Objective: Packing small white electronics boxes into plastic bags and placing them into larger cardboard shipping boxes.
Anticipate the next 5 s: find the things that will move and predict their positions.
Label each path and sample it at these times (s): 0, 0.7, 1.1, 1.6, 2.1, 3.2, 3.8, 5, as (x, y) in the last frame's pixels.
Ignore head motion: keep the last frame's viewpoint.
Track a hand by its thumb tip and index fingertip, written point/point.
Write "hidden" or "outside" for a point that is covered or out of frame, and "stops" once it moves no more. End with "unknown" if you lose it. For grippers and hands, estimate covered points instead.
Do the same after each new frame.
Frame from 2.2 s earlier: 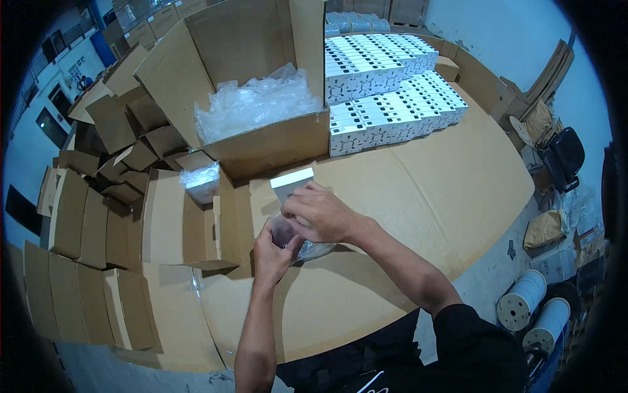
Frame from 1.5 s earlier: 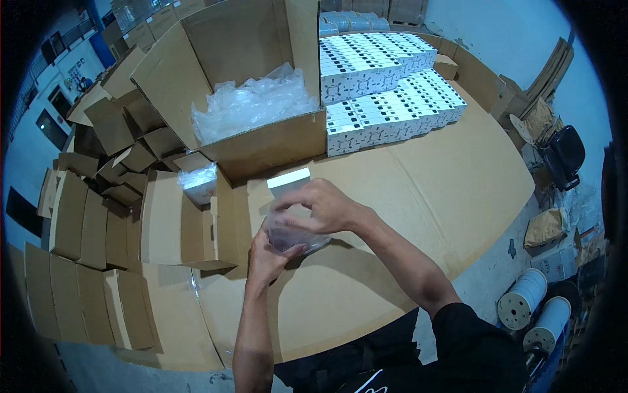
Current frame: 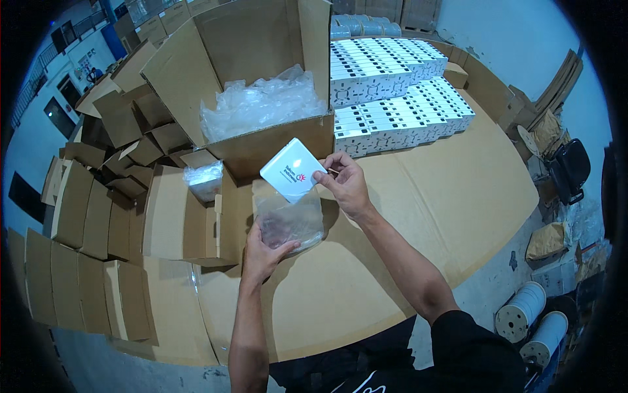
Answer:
small white electronics box: (292, 171) (294, 206) (288, 193) (297, 217) (293, 215) (297, 219) (298, 219) (249, 163)
clear plastic bag: (290, 220) (295, 223) (290, 211) (294, 211) (291, 210) (294, 216) (295, 217) (247, 162)
left hand: (300, 243)/(279, 217) (296, 234)/(284, 219) (279, 204)/(280, 201) (273, 202)/(275, 198) (277, 207)/(275, 200) (277, 209)/(267, 202) (282, 221)/(283, 211) (297, 294)/(278, 269)
right hand: (315, 174)/(325, 166) (307, 187)/(314, 184) (301, 189)/(300, 186) (304, 187)/(297, 186) (303, 192)/(295, 187) (309, 217)/(301, 204) (311, 218)/(302, 205) (273, 165)/(272, 151)

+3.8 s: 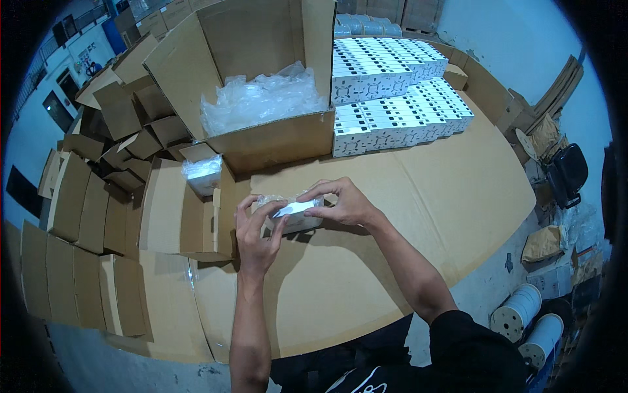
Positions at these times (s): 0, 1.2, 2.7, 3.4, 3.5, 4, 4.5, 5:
small white electronics box: (297, 214) (250, 156) (207, 185) stops
clear plastic bag: (294, 212) (246, 156) (205, 182) stops
small white electronics box: hidden hidden hidden hidden hidden (406, 81) (401, 97) (384, 115)
left hand: (281, 216)/(282, 206) (294, 290)/(276, 265) (290, 309)/(279, 289) (303, 238)/(297, 214) (307, 224)/(304, 201) (306, 218)/(305, 198) (306, 218)/(305, 198) (300, 220)/(295, 199)
right hand: (310, 214)/(301, 201) (273, 159)/(273, 146) (221, 180)/(221, 178) (316, 183)/(314, 177) (344, 167)/(343, 165) (401, 87)/(399, 69) (408, 99)/(404, 84) (390, 121)/(391, 106)

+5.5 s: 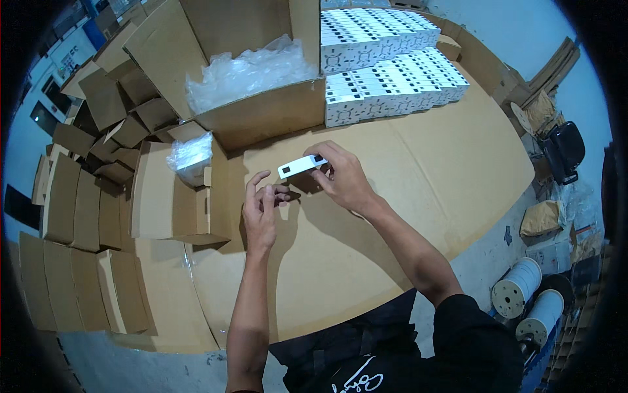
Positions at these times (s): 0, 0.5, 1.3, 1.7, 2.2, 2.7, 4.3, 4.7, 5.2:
small white electronics box: (302, 168) (286, 158) stops
clear plastic bag: hidden hidden hidden hidden hidden (256, 58) (243, 27) (278, 159) (298, 214)
left hand: (271, 186)/(269, 174) (273, 176)/(262, 161) (280, 182)/(263, 164) (249, 135)/(241, 126) (238, 58)/(239, 51) (243, 55)/(243, 51) (225, 30)/(220, 37) (260, 168)/(256, 174) (278, 215)/(271, 221)
right hand: (314, 172)/(311, 157) (308, 166)/(310, 152) (311, 174)/(309, 150) (332, 166)/(326, 146) (334, 172)/(329, 153) (336, 173)/(332, 156) (332, 169)/(329, 157) (335, 172)/(332, 167) (318, 198)/(318, 193)

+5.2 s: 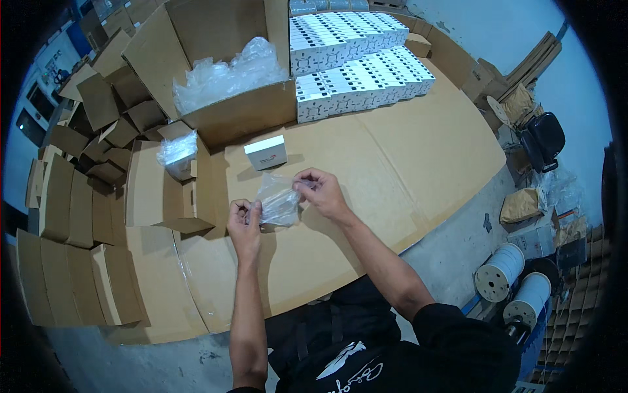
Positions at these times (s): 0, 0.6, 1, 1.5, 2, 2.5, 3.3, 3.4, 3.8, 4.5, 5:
clear plastic bag: (277, 200) (275, 200) (274, 204) (282, 202) (276, 207) (283, 207) (278, 209) (278, 206) (280, 203) (274, 193) (265, 185)
left hand: (259, 202)/(253, 207) (262, 196)/(262, 197) (249, 191)/(258, 201) (257, 195)/(263, 203) (277, 208)/(261, 195) (284, 211)/(269, 199) (281, 210)/(266, 198) (281, 210)/(266, 199) (294, 218)/(267, 194) (286, 214)/(259, 193) (277, 207)/(250, 181)
right hand: (294, 185)/(295, 181) (294, 177)/(292, 172) (292, 185)/(295, 189) (303, 176)/(298, 183) (296, 184)/(299, 195) (288, 185)/(287, 174) (286, 200)/(283, 188) (283, 200)/(280, 188) (274, 185)/(271, 186) (272, 149)/(273, 165) (290, 150)/(279, 134)

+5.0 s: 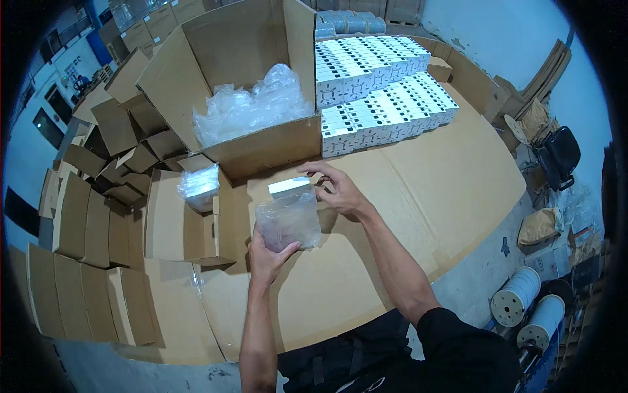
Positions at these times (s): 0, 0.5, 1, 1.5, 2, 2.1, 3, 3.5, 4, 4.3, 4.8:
small white electronics box: (290, 191) (295, 161) (291, 179) (291, 203) (282, 201) (284, 200) (291, 219) (288, 211) (292, 218) stops
clear plastic bag: (289, 221) (289, 219) (289, 220) (290, 222) (286, 218) (287, 217) (289, 215) (284, 209) (287, 215) stops
left hand: (300, 243)/(273, 216) (300, 241)/(273, 216) (300, 241)/(274, 216) (301, 241)/(276, 217) (274, 213)/(277, 210) (273, 211)/(275, 208) (259, 208)/(271, 204) (277, 210)/(274, 199) (277, 212)/(273, 211) (276, 209)/(270, 211) (277, 210)/(259, 201)
right hand: (315, 187)/(304, 171) (314, 169)/(318, 158) (313, 173)/(320, 165) (305, 187)/(309, 178) (301, 190)/(300, 179) (299, 200)/(296, 191) (300, 191)/(291, 194) (299, 202)/(291, 192) (300, 205)/(306, 206) (307, 206)/(301, 195) (305, 216)/(294, 203)

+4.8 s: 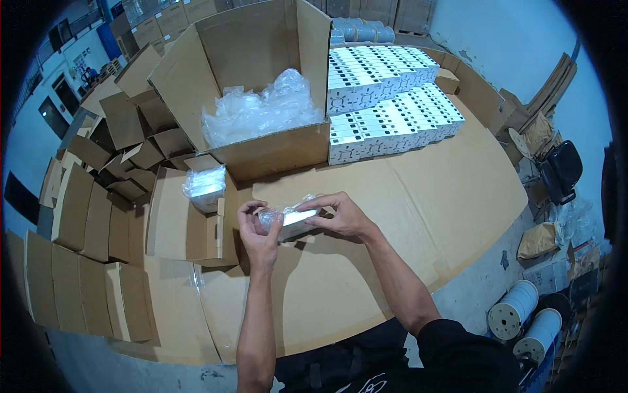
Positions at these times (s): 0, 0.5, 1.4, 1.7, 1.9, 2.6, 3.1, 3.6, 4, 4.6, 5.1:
small white electronics box: (296, 222) (298, 220) (293, 218) (255, 174) (219, 173) (208, 198) stops
clear plastic bag: (292, 219) (295, 220) (291, 217) (253, 173) (217, 171) (206, 196) stops
small white electronics box: hidden hidden hidden hidden hidden hidden hidden hidden (367, 100) (365, 110) (369, 120)
left hand: (280, 215)/(262, 205) (289, 226)/(285, 213) (292, 231)/(271, 210) (295, 286)/(279, 263) (293, 306)/(279, 286) (291, 307)/(279, 289) (291, 307)/(278, 288) (293, 267)/(289, 245) (297, 215)/(298, 202) (296, 214)/(296, 202) (294, 213)/(288, 196)
right hand: (308, 223)/(298, 209) (308, 222)/(301, 209) (311, 214)/(304, 203) (282, 182)/(280, 168) (245, 177)/(244, 165) (226, 187)/(218, 177) (220, 200)/(225, 195) (277, 188)/(274, 177) (370, 112)/(369, 98) (380, 112)/(374, 96) (376, 126)/(376, 113)

